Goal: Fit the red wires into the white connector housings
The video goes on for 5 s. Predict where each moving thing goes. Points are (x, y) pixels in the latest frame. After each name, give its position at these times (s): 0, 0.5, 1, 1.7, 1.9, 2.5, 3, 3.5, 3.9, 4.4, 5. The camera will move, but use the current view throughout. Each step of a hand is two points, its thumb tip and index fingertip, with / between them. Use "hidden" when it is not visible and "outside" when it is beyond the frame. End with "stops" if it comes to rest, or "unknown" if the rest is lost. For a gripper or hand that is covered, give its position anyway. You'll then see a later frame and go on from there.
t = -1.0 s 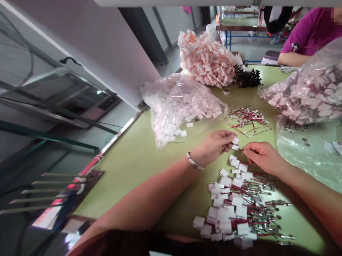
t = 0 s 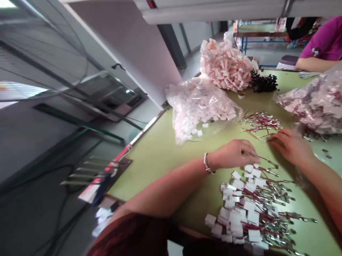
white connector housing: hidden (208, 125) (250, 141) (250, 149) (252, 148) (254, 156) (253, 158) (255, 161) hidden hidden hidden
white connector housing with red wire: (248, 151) (248, 151) (248, 151) (248, 151) (248, 151) (248, 151) (248, 151) (248, 151) (244, 170) (247, 167) (247, 167)
red wire with metal ends: (267, 161) (268, 169) (268, 169) hidden hidden hidden hidden hidden hidden hidden hidden
red wire with metal ends: (273, 138) (270, 144) (269, 147) (266, 152) (262, 150) (259, 157) (263, 162) (266, 168) hidden hidden hidden
left hand: (255, 155)/(254, 156) (208, 126)/(210, 125) (251, 142)/(252, 139) (251, 148)/(252, 145) (252, 148)/(251, 147) (256, 155)/(253, 155) (252, 138)/(254, 137) (251, 133)/(249, 135) (253, 134)/(252, 136) (256, 141)/(256, 142) (262, 134)/(265, 137)
right hand: (274, 141)/(271, 140) (272, 146)/(270, 148) (267, 146)/(264, 150) (265, 150)/(263, 155) (267, 151)/(265, 158) (260, 157)/(260, 162) (258, 162)/(260, 167) (264, 155)/(263, 153) (256, 191)/(249, 179) (325, 146)/(328, 148) (310, 144)/(308, 144)

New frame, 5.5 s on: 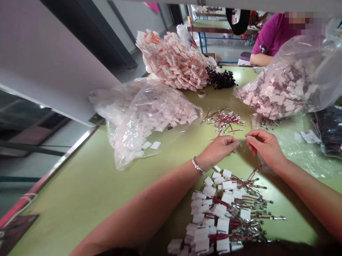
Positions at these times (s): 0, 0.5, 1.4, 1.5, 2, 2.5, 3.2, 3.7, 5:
red wire with metal ends: (237, 142) (239, 144) (235, 154) stops
red wire with metal ends: hidden hidden hidden (227, 140) (229, 125) (245, 139) (244, 141) (243, 144) (232, 152)
small metal terminal: (246, 139) (242, 141) (241, 156) (241, 156) (241, 156) hidden hidden hidden hidden
small metal terminal: hidden hidden hidden hidden (269, 125) (247, 138) (247, 141) (246, 143) (246, 154)
left hand: (239, 143)/(238, 150) (240, 143)/(237, 150) (228, 142)/(230, 141) (227, 140)/(228, 142) (228, 129)/(232, 131) (244, 142)/(238, 150) (242, 145)/(243, 152) (240, 147)/(238, 152) (232, 127)/(233, 129)
right hand: (246, 138)/(245, 139) (245, 141)/(245, 141) (269, 129)/(268, 129) (268, 129)/(268, 129) (269, 128)/(267, 128) (249, 139)/(248, 142) (249, 142)/(248, 146) (248, 145)/(249, 149) (265, 130)/(263, 128)

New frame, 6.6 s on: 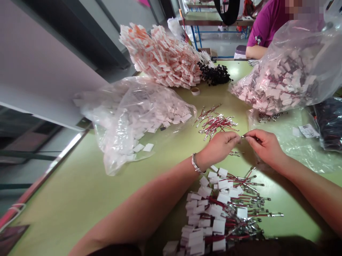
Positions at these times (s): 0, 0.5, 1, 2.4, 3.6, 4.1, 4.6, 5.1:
red wire with metal ends: (237, 138) (233, 140) (224, 153) hidden hidden (227, 150) stops
red wire with metal ends: hidden hidden hidden (235, 136) (236, 146) (228, 151) stops
small metal terminal: (243, 137) (238, 140) (234, 155) hidden hidden hidden hidden hidden
small metal terminal: hidden hidden hidden (246, 134) (242, 146) (237, 148) hidden hidden
left hand: (238, 140)/(237, 148) (231, 138)/(230, 141) (213, 140)/(207, 142) (235, 139)/(236, 142) (237, 146)/(236, 149) (216, 123)/(216, 120) (216, 122)/(220, 122) (216, 130)/(221, 132)
right hand: (247, 139)/(243, 140) (242, 141)/(242, 146) (235, 158)/(236, 157) (249, 134)/(248, 136) (242, 146)/(246, 153) (241, 146)/(241, 149) (267, 123)/(269, 129) (278, 119)/(278, 122)

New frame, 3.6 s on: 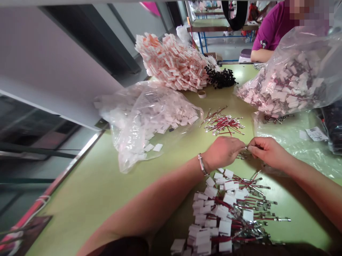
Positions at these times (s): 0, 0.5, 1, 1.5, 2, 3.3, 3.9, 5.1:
red wire with metal ends: (242, 148) (233, 152) (233, 154) (233, 154) (233, 154) hidden hidden hidden
red wire with metal ends: hidden hidden hidden (224, 131) (225, 122) (241, 145) (235, 151) (235, 151)
small metal terminal: hidden hidden hidden hidden (274, 120) (246, 145) (246, 149) hidden
left hand: (242, 148)/(242, 151) (222, 124)/(222, 122) (222, 124)/(226, 124) (223, 132)/(226, 133) (226, 120)/(228, 120) (242, 143)/(240, 145) (233, 129)/(235, 130) (239, 131)/(238, 133)
right hand: (248, 148)/(252, 155) (246, 147)/(246, 150) (273, 125)/(275, 131) (284, 121)/(284, 124) (277, 122)/(275, 121) (249, 147)/(248, 151) (267, 127)/(266, 131) (262, 127)/(259, 126)

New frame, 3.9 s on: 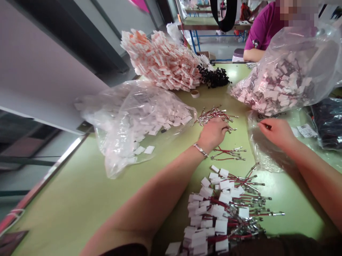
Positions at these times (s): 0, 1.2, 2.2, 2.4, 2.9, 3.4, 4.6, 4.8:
red wire with metal ends: hidden (233, 130) (237, 142) (237, 141) (231, 150) (231, 150) hidden hidden
red wire with metal ends: hidden hidden hidden hidden hidden (231, 131) (239, 148) (238, 146)
small metal terminal: hidden (253, 122) (243, 140) (242, 140) hidden hidden hidden hidden
small metal terminal: hidden hidden hidden hidden hidden (249, 128) (243, 148) (242, 144)
left hand: (227, 128)/(230, 130) (233, 130)/(233, 132) (237, 144)/(234, 149) (237, 144)/(233, 147) (233, 148)/(226, 154) (233, 134)/(232, 139) (233, 151)/(233, 154) (237, 149)/(234, 151)
right hand: (261, 126)/(260, 130) (256, 125)/(253, 125) (245, 143)/(246, 148) (245, 140)/(245, 144) (267, 123)/(266, 122) (253, 130)/(248, 129) (244, 150)/(246, 156) (245, 144)/(244, 148)

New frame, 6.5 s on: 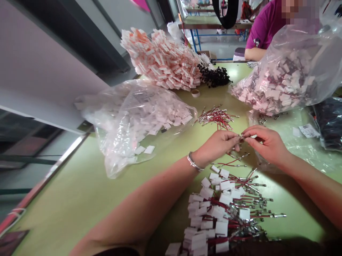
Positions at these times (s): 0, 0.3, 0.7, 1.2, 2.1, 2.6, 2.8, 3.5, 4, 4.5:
red wire with metal ends: (235, 138) (234, 139) (235, 138) (235, 139) (236, 139) (236, 143) (227, 147) (231, 148) hidden hidden
red wire with metal ends: hidden hidden hidden hidden hidden hidden (215, 110) (229, 131) (234, 136) (235, 139)
small metal terminal: (242, 135) (239, 138) (244, 136) (242, 138) (243, 137) (240, 142) (239, 146) hidden hidden hidden
small metal terminal: hidden hidden hidden hidden hidden hidden hidden (263, 123) (242, 135) (242, 138)
left hand: (243, 138)/(240, 149) (239, 140)/(235, 148) (241, 139)/(237, 147) (240, 140)/(237, 148) (240, 141)/(239, 147) (235, 140)/(235, 145) (218, 112)/(222, 119) (233, 132)/(233, 138) (238, 138)/(236, 146) (236, 140)/(235, 147)
right hand: (245, 139)/(243, 141) (245, 140)/(242, 141) (247, 139)/(244, 140) (245, 142)/(243, 145) (247, 141)/(245, 144) (243, 143)/(245, 149) (241, 147)/(240, 151) (263, 127)/(261, 128) (246, 138)/(242, 139) (245, 141)/(242, 143)

